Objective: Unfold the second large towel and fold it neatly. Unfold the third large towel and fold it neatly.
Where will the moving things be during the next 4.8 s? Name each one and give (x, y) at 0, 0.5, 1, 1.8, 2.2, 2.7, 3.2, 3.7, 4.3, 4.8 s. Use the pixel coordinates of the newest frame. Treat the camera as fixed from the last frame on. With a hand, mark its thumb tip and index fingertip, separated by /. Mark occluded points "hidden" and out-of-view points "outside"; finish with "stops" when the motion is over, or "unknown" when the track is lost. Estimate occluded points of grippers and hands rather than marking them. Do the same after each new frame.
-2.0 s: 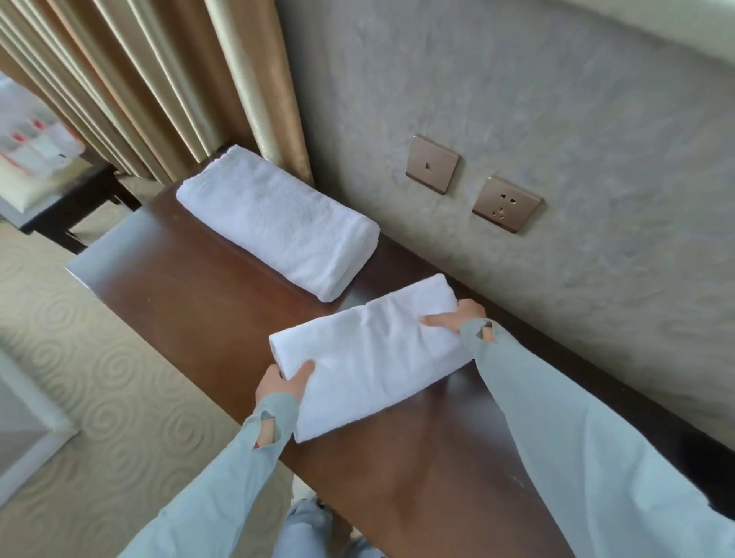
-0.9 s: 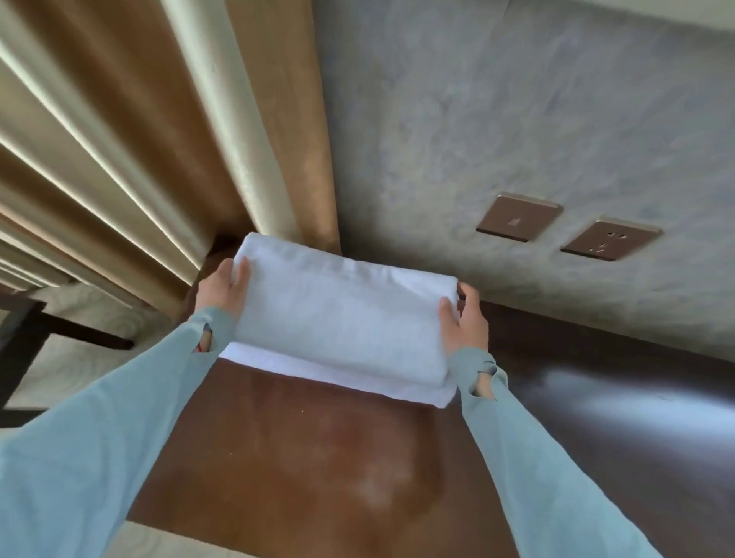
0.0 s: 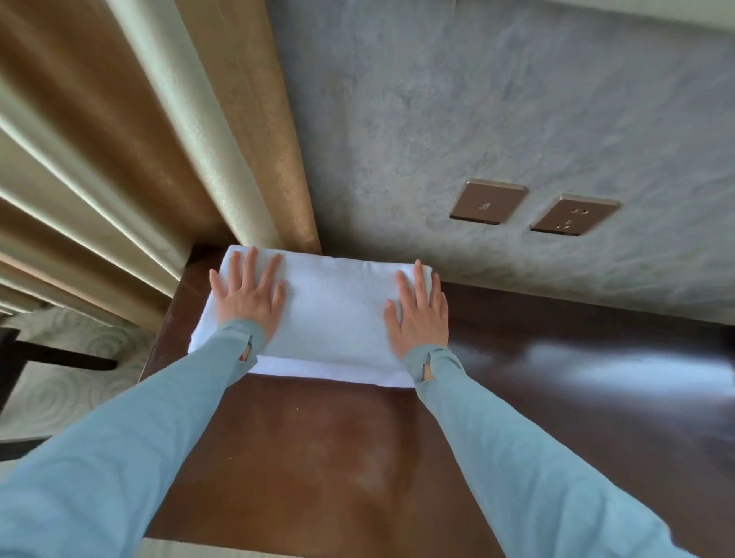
large white towel: (328, 308) (290, 292) stops
large white towel: hidden outside outside outside outside outside outside (633, 364) (578, 402) (579, 402)
left hand: (276, 283)/(272, 254) (478, 294)/(464, 300) outside outside outside outside outside (682, 379)/(662, 376) (593, 416)/(551, 388) (674, 387)/(647, 402)
right hand: (391, 302)/(400, 274) (631, 345)/(610, 344) outside outside outside outside unknown

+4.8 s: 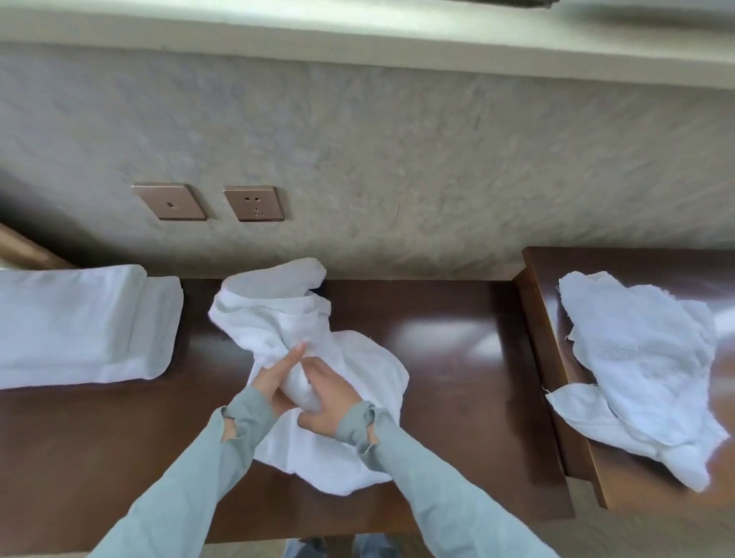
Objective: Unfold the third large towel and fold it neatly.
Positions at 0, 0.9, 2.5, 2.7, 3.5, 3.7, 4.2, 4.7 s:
large white towel: (316, 368) (315, 386) (366, 380) (364, 379) (357, 387) (343, 390) (318, 415) (310, 400)
left hand: (308, 338)/(314, 356) (337, 346)/(322, 347) unknown
right hand: (301, 405)/(290, 367) (321, 400)/(323, 359) (427, 465)/(425, 429) (391, 438)/(390, 418) (284, 393)/(267, 366) (268, 372)/(271, 329) (275, 347)/(279, 333) (263, 322)/(248, 296)

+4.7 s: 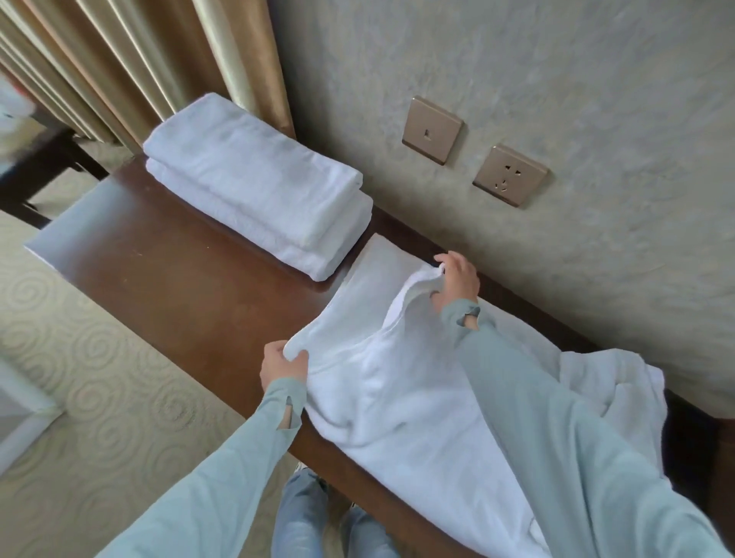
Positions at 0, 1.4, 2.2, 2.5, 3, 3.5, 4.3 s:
large white towel: (442, 397) (427, 395) (414, 403) (471, 382) (472, 396) (475, 409) (457, 431)
left hand: (298, 353)/(291, 347) (276, 356)/(270, 362) (271, 382)/(294, 361) (321, 367)/(328, 350) (457, 440)/(479, 401) (434, 403)/(452, 398) (559, 435)/(572, 391)
right hand: (434, 293)/(434, 259) (381, 261)/(394, 257) (385, 265)/(379, 252) (397, 298)/(390, 274) (611, 482)/(627, 452) (597, 506)/(614, 489) (579, 530)/(590, 530)

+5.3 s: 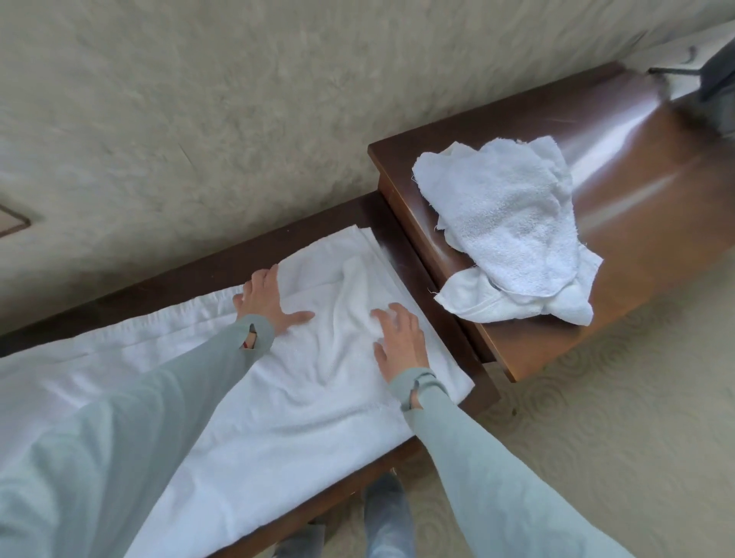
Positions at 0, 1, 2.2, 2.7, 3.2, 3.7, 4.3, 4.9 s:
large white towel: (253, 403) (257, 385) (244, 413) (195, 392) (223, 411) (215, 376) (220, 399) (194, 414)
left hand: (312, 312)/(270, 265) (246, 303)/(237, 300) (275, 317)/(268, 290) (250, 343)/(249, 313) (85, 377)/(53, 329) (101, 400)/(77, 349) (49, 485)/(48, 456) outside
right hand: (379, 344)/(374, 315) (371, 261)/(374, 254) (319, 306)/(309, 279) (350, 312)/(340, 274) (192, 321)/(178, 288) (143, 389)/(134, 360) (139, 473)/(128, 456) (75, 523)/(73, 496)

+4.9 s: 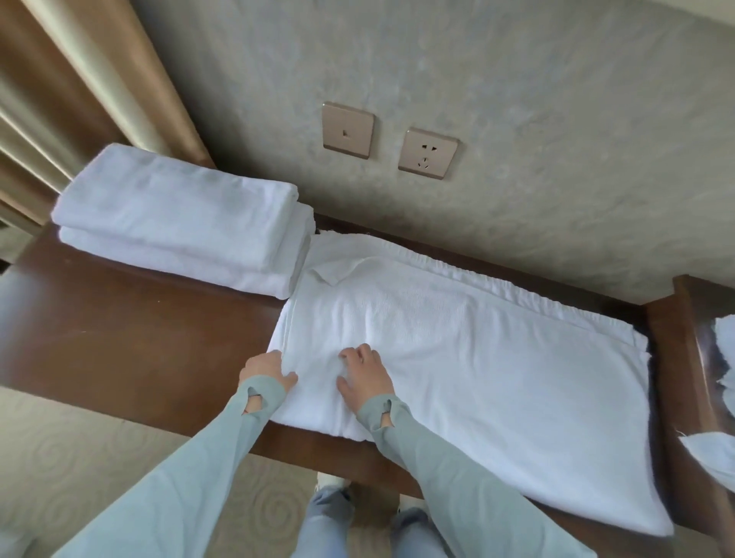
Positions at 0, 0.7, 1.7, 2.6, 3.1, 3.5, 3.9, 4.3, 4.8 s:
large white towel: (454, 368) (456, 369) (467, 373) (488, 376) (484, 389) (480, 392) (489, 388) (499, 390) (507, 371)
left hand: (294, 371)/(274, 363) (284, 362)/(265, 337) (317, 335)/(290, 321) (426, 389)/(416, 332) (442, 442)/(421, 389) (429, 437)/(403, 392) (425, 411)/(417, 391) (450, 424)/(439, 405) (396, 399)/(373, 365)
right hand: (343, 373)/(344, 355) (353, 343)/(350, 335) (383, 347)/(375, 335) (419, 259)/(418, 258) (434, 276)/(456, 266) (443, 293)/(460, 264) (455, 285)/(462, 265) (460, 287)/(460, 271) (435, 329)/(429, 299)

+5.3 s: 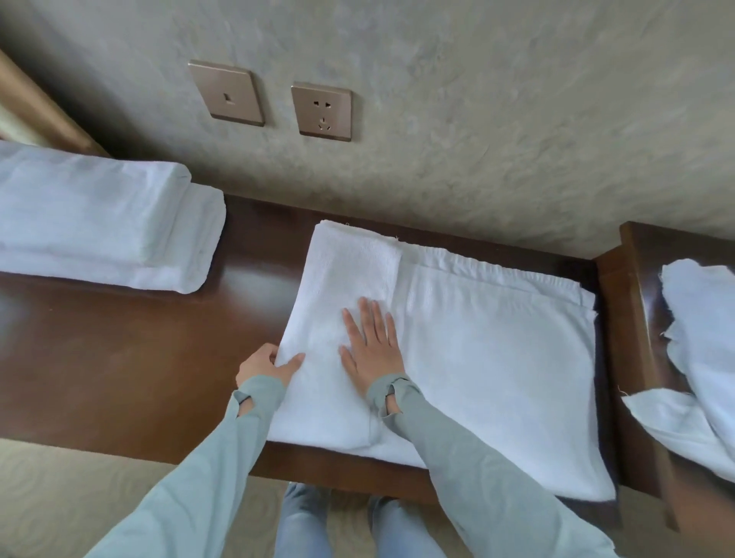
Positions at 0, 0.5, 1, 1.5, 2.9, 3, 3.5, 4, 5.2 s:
large white towel: (442, 357) (481, 356) (480, 373) (476, 371) (560, 381) (560, 379) (535, 376) (482, 372) (455, 357)
left hand: (299, 352)/(281, 363) (383, 365)/(375, 314) (437, 382)/(392, 351) (431, 391)/(393, 378) (560, 393)/(508, 392) (568, 396)/(515, 394) (523, 412)/(469, 376) (408, 341)/(378, 319) (388, 340)/(346, 327)
right hand: (347, 345)/(350, 308) (353, 279)/(391, 258) (470, 306)/(488, 302) (472, 306)/(495, 291) (591, 335)/(605, 293) (589, 335)/(602, 294) (533, 307)/(536, 277) (534, 318)/(536, 300) (529, 355)/(567, 351)

